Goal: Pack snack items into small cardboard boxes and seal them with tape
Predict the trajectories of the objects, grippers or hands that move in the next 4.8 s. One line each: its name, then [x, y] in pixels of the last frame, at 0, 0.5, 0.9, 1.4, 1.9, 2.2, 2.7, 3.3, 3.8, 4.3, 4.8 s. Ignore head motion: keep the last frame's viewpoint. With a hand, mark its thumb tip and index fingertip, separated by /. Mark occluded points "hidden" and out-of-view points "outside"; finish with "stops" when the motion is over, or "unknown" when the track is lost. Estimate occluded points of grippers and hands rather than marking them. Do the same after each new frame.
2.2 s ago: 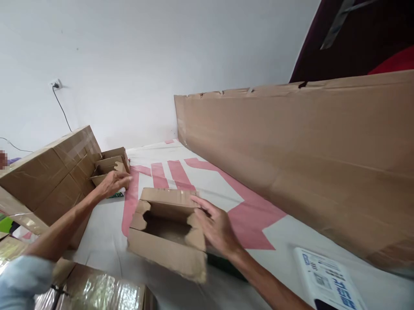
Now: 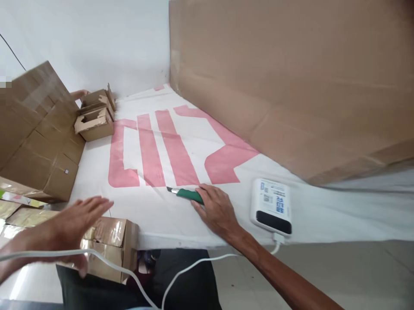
green utility knife: [186, 195] [185, 194] [166, 201] [145, 225] [91, 257] [85, 248] [154, 226] [104, 253] [167, 201] hidden hidden
small taped cardboard box: [109, 245] [139, 229] [130, 235] [120, 246] [118, 254] [115, 255] [116, 250] [121, 256] [118, 247] [126, 255] [127, 248]
purple snack packet: hidden hidden hidden hidden hidden hidden hidden hidden [105, 265] [105, 265] [122, 241]
left hand: [88, 253]/[110, 201] [126, 244]/[123, 205] [90, 232]/[98, 220] [92, 241]/[99, 225] [95, 245]/[101, 226] [96, 245]/[102, 227] [94, 241]/[100, 224] [98, 247]/[104, 223] [99, 244]/[100, 210] [117, 259]/[104, 206] [104, 235]/[99, 206]
right hand: [195, 199]/[193, 190] [194, 194]/[194, 192] [176, 204]/[174, 201] [158, 220]/[160, 213] [113, 236]/[119, 238] [108, 228]/[124, 237] [170, 208]/[190, 217] [126, 235]/[137, 240] [172, 200]/[175, 198] [164, 210]/[162, 212] [145, 224]/[140, 218]

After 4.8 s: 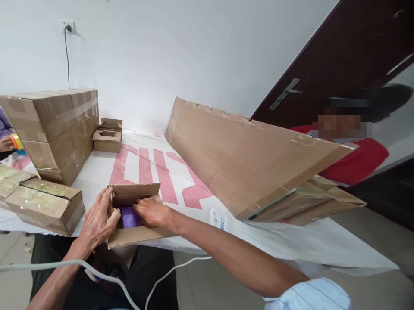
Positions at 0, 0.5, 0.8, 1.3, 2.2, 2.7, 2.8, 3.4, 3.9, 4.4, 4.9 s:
purple snack packet: [130, 217] [128, 220] [127, 220] [128, 219] [131, 187] [127, 180] [127, 180] [125, 172] [123, 166] [124, 171] [125, 163]
left hand: [116, 210]/[116, 189] [129, 233]/[125, 196] [129, 235]/[124, 199] [128, 229]/[123, 199] [129, 198]/[131, 186] [126, 195]/[122, 179] [125, 196]/[122, 180] [120, 185]/[117, 174] [112, 162]/[109, 161] [116, 166]/[113, 167] [114, 168]/[116, 152]
right hand: [141, 218]/[136, 214] [135, 218]/[131, 213] [131, 226]/[129, 217] [134, 209]/[133, 214] [144, 169]/[137, 176] unknown

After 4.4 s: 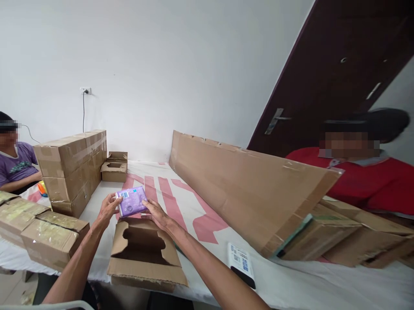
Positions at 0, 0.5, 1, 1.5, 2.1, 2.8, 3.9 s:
small taped cardboard box: [145, 252] [145, 252] [157, 238] [178, 226] [175, 213] [121, 173] [112, 181]
purple snack packet: [132, 201] [132, 193] [120, 187] [123, 178] [135, 173] hidden hidden
small taped cardboard box: [56, 239] [56, 239] [56, 239] [56, 239] [56, 239] [56, 239] [140, 242]
left hand: [124, 196]/[122, 197] [123, 198]/[125, 183] [112, 190]/[115, 182] [118, 180]/[116, 175] [154, 227]/[161, 211] [111, 186]/[113, 184] [115, 229]/[118, 231]
right hand: [141, 200]/[140, 203] [146, 215]/[146, 199] [165, 225]/[160, 211] [189, 220]/[186, 218] [178, 198]/[177, 200] outside/[150, 238] [165, 262]/[160, 220]

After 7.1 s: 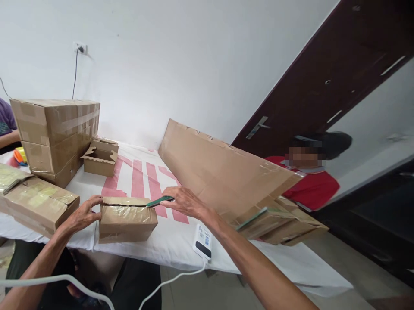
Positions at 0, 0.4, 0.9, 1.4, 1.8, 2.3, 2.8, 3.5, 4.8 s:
green utility knife: [159, 201] [166, 215] hidden hidden hidden hidden hidden [164, 228] [164, 228]
small taped cardboard box: [127, 220] [123, 215] [123, 215] [118, 219] [118, 220] [119, 220] [119, 220] [120, 224] [118, 216]
white and yellow snack pouch: hidden [130, 209] [130, 209] [130, 209] [130, 209] [113, 214] [113, 213] [132, 195] [126, 174]
left hand: [103, 215]/[111, 206] [103, 213]/[107, 197] [105, 226]/[107, 193] [102, 220]/[102, 194] [99, 213]/[98, 194] [98, 212]/[97, 194] [99, 212]/[97, 194] [106, 212]/[105, 192] [109, 179]/[103, 174]
right hand: [165, 199]/[167, 203] [172, 221]/[167, 215] [149, 213]/[148, 205] [152, 213]/[147, 203] [139, 213]/[135, 217] [126, 221]/[127, 211] [128, 208]/[131, 212] [149, 180]/[149, 186] [126, 181]/[126, 184]

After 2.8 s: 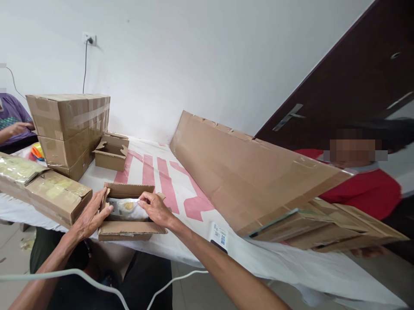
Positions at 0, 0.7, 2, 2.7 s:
white and yellow snack pouch: [127, 208] [148, 191] [138, 168] [139, 157]
left hand: [110, 205]/[108, 187] [118, 205]/[116, 186] [120, 173]/[113, 168] [121, 164]/[115, 157]
right hand: [139, 202]/[142, 206] [161, 175]/[161, 180] [136, 176]/[137, 178] [140, 167]/[143, 170]

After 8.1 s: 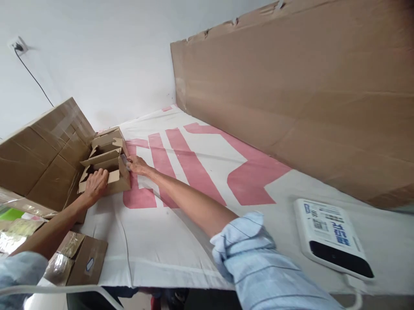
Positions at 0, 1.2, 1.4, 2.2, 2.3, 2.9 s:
green utility knife: hidden [215, 224] [214, 226] [193, 217] [186, 217] [164, 235]
small taped cardboard box: [105, 175] [107, 156] [106, 161] stops
small taped cardboard box: [76, 260] [76, 260] [76, 260] [125, 255] [132, 255] [125, 263]
left hand: [104, 180]/[107, 178] [95, 168]/[91, 155] [71, 211]/[78, 179] [131, 266]/[121, 228] [129, 257]/[120, 227] [91, 264]/[94, 245]
right hand: [126, 164]/[124, 164] [228, 238]/[223, 228] [225, 237]/[223, 231] [205, 231]/[209, 235] [200, 235]/[206, 239] [172, 255]/[169, 245]

